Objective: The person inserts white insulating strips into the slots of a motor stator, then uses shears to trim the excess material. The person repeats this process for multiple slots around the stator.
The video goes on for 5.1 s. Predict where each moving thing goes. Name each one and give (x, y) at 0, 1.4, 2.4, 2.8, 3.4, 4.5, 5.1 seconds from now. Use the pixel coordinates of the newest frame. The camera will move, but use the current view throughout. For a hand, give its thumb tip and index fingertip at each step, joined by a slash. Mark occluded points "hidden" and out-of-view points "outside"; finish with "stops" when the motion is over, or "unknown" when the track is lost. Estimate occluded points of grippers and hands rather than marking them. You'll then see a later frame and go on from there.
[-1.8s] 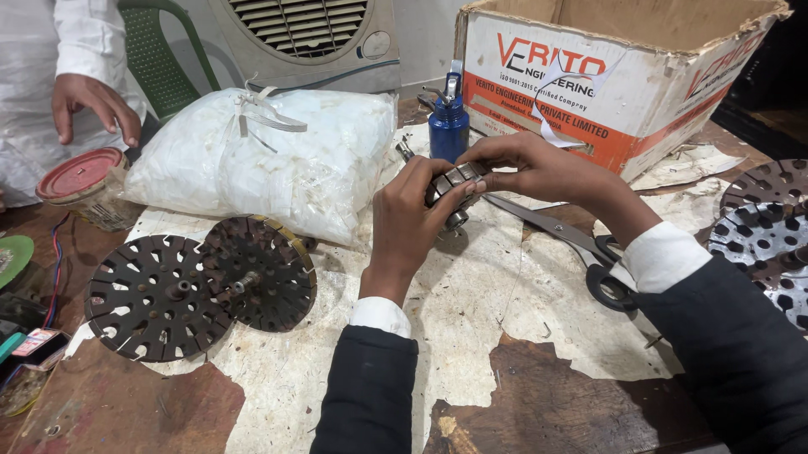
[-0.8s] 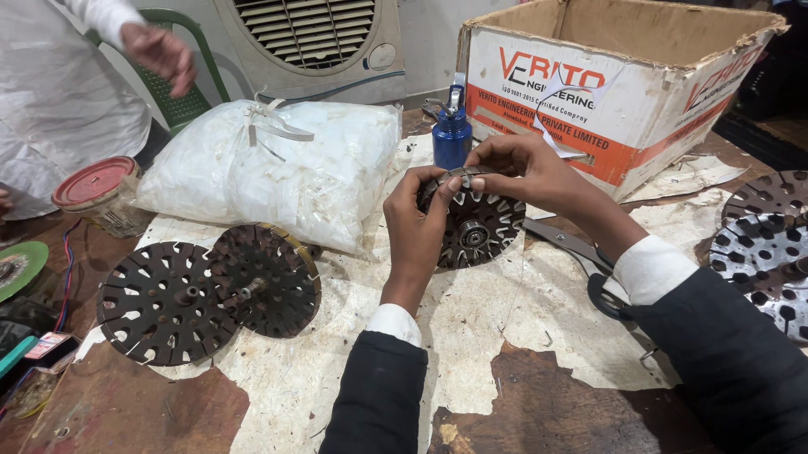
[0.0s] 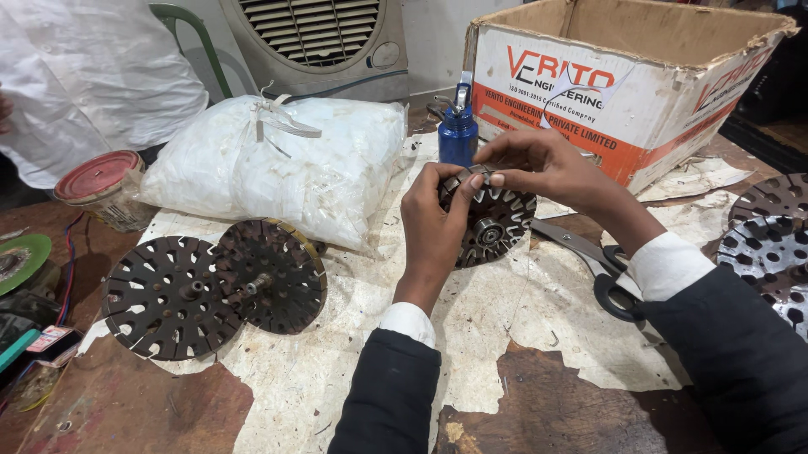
round slotted motor stator with white inserts: (486, 219) (500, 213) (441, 245) (435, 246) (447, 242) (460, 193) (463, 200)
left hand: (478, 175)/(461, 177) (510, 200)/(479, 191) (375, 189)/(396, 212) (377, 191)/(391, 215) (385, 176)/(406, 206) (415, 174)/(414, 172) (424, 167)/(422, 178)
right hand: (498, 181)/(483, 164) (525, 211)/(513, 193) (458, 219)/(457, 216) (455, 216)/(454, 216) (461, 202)/(459, 203) (478, 164)/(469, 155) (682, 39)/(687, 19)

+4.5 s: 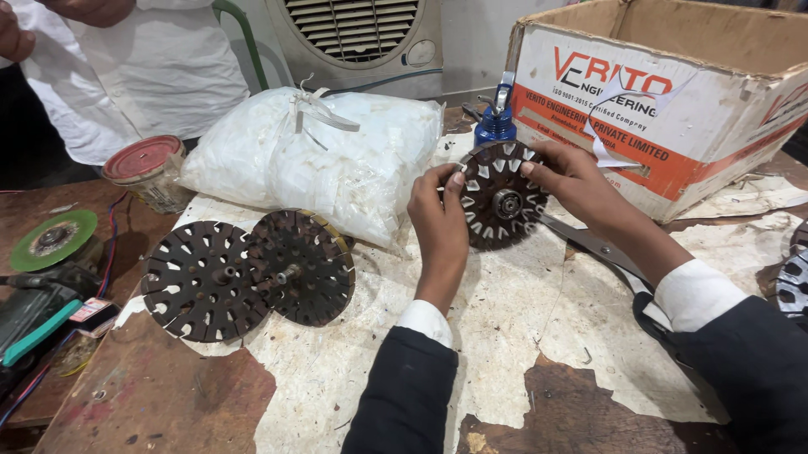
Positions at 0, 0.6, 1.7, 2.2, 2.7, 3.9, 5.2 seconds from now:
round slotted motor stator with white inserts: (501, 197) (506, 204) (504, 194) (500, 196) (496, 211) (495, 218) (497, 210)
small white insulating strip: hidden hidden hidden hidden (460, 157) (466, 172) (478, 158)
left hand: (457, 174)/(455, 172) (467, 168)/(463, 179) (462, 155)/(463, 170) (457, 158)/(458, 174) (454, 175)/(451, 159) stops
right hand: (523, 168)/(513, 158) (768, 43)/(775, 21) (655, 95)/(658, 97) outside (468, 154)/(459, 140) (477, 186)/(456, 150) (487, 161)/(483, 148)

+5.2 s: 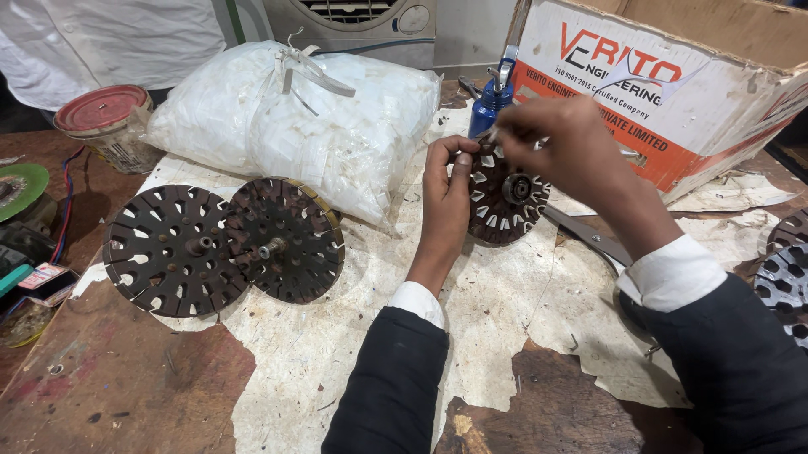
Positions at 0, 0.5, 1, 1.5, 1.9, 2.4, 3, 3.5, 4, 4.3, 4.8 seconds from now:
small white insulating strip: (494, 135) (508, 132) (492, 138) (484, 142) (481, 143) (479, 144) hidden hidden hidden hidden hidden
left hand: (468, 152)/(476, 145) (461, 146)/(472, 135) (463, 151)/(474, 139) (464, 150)/(477, 140) (464, 153)/(476, 140) (461, 153)/(474, 142) (474, 154)/(475, 142) (487, 149)/(482, 127) (487, 146)/(483, 126) (480, 152)/(476, 131) (477, 149)/(473, 128)
right hand: (503, 138)/(499, 124) (516, 132)/(515, 122) (500, 138)/(500, 129) (495, 145)/(495, 134) (491, 145)/(494, 137) (492, 148)/(491, 135) outside (710, 54)/(699, 49) (703, 63)/(693, 54) (684, 68)/(676, 51) (664, 68)/(671, 38)

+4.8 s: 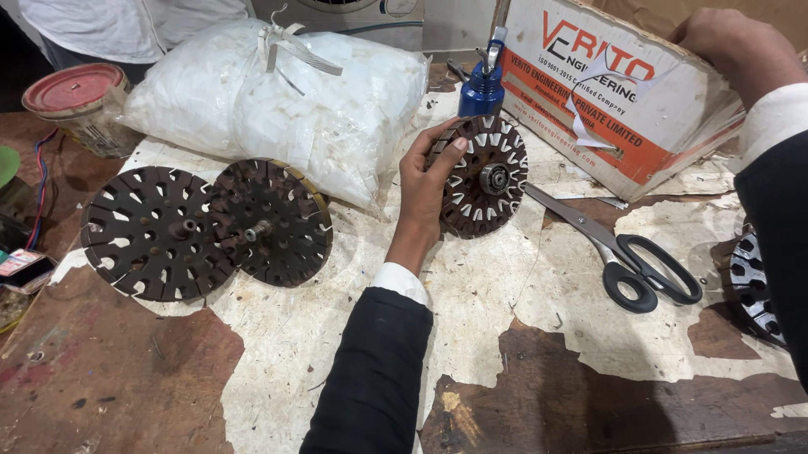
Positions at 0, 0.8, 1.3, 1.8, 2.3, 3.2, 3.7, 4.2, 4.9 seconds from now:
round slotted motor stator with white inserts: (482, 178) (487, 195) (487, 196) (490, 194) (497, 189) (495, 185) (497, 187) (498, 175) (500, 184)
small white insulating strip: hidden (479, 146) (470, 147) (469, 149) (476, 134) (482, 122) (480, 131) (450, 136) (471, 141)
left hand: (467, 136)/(463, 115) (460, 151)/(458, 131) (467, 147)/(468, 151) (460, 141)/(469, 144) (468, 133)/(471, 114) (476, 132)/(473, 121) (469, 137)/(472, 131) (455, 136)/(450, 131) (458, 139)/(458, 147)
right hand: (643, 62)/(651, 33) (493, 143)/(490, 133) (479, 149)/(476, 143) (481, 147)/(469, 136) (490, 136)/(484, 128) (498, 116)/(493, 101) (500, 126)/(485, 123) (542, 91)/(524, 72) (488, 164)/(470, 132)

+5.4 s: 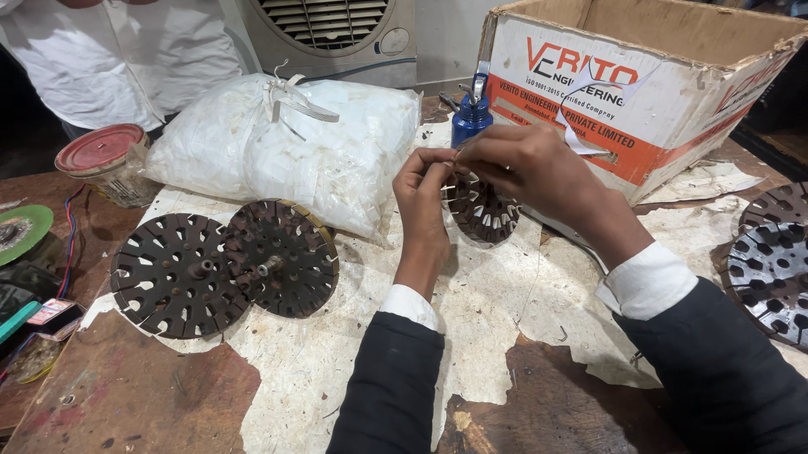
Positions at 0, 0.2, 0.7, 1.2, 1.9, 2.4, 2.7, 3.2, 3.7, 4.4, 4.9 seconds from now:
small white insulating strip: (453, 163) (470, 145) (484, 141) (464, 150) (453, 155) (464, 156) (470, 156) (480, 156) (455, 152) (449, 155) (444, 156)
left hand: (448, 160)/(453, 157) (463, 166)/(457, 138) (451, 157)/(457, 151) (448, 159)/(460, 157) (440, 160)/(454, 162) (441, 164)/(453, 155) (448, 163)/(460, 154) (468, 159)/(466, 145) (470, 161)/(451, 158) (461, 156)/(442, 163) (455, 156)/(441, 165)
right hand: (470, 174)/(462, 160) (481, 140)/(479, 131) (489, 130)/(489, 125) (471, 151)/(476, 146) (466, 167)/(457, 147) (479, 178)/(455, 145) (476, 173)/(462, 146) (472, 207)/(462, 135) (465, 224)/(452, 138) stops

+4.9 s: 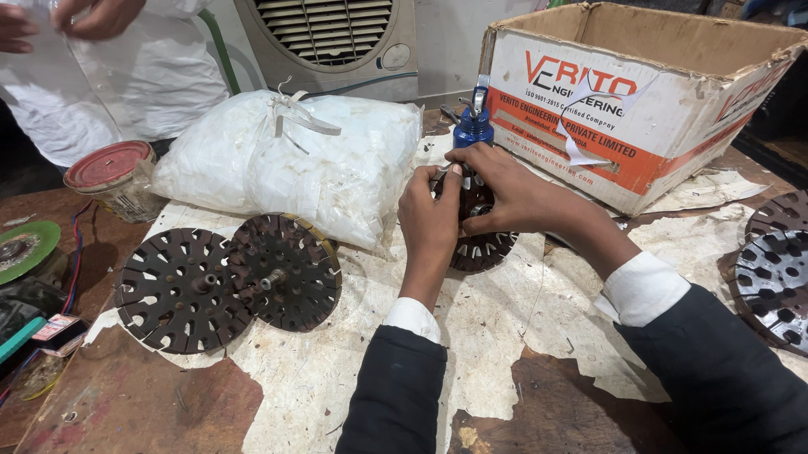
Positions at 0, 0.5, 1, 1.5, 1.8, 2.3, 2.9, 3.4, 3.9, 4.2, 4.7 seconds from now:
left hand: (455, 168)/(442, 177) (444, 172)/(455, 181) (436, 173)/(448, 181) (430, 173)/(441, 180) (439, 173)/(447, 177) (437, 159)/(448, 174) (432, 166)/(451, 178) (445, 162)/(457, 168) (450, 169)/(459, 176) (446, 167)/(454, 175) (437, 168)/(443, 176)
right hand: (466, 234)/(454, 156) (468, 172)/(450, 166) (463, 175)/(443, 167) (462, 181)/(441, 169) (478, 177)/(447, 166) (469, 171)/(450, 171) (461, 172)/(448, 169) (474, 168)/(453, 170) (475, 171)/(455, 170) (470, 170)/(454, 169) (466, 177)/(441, 167)

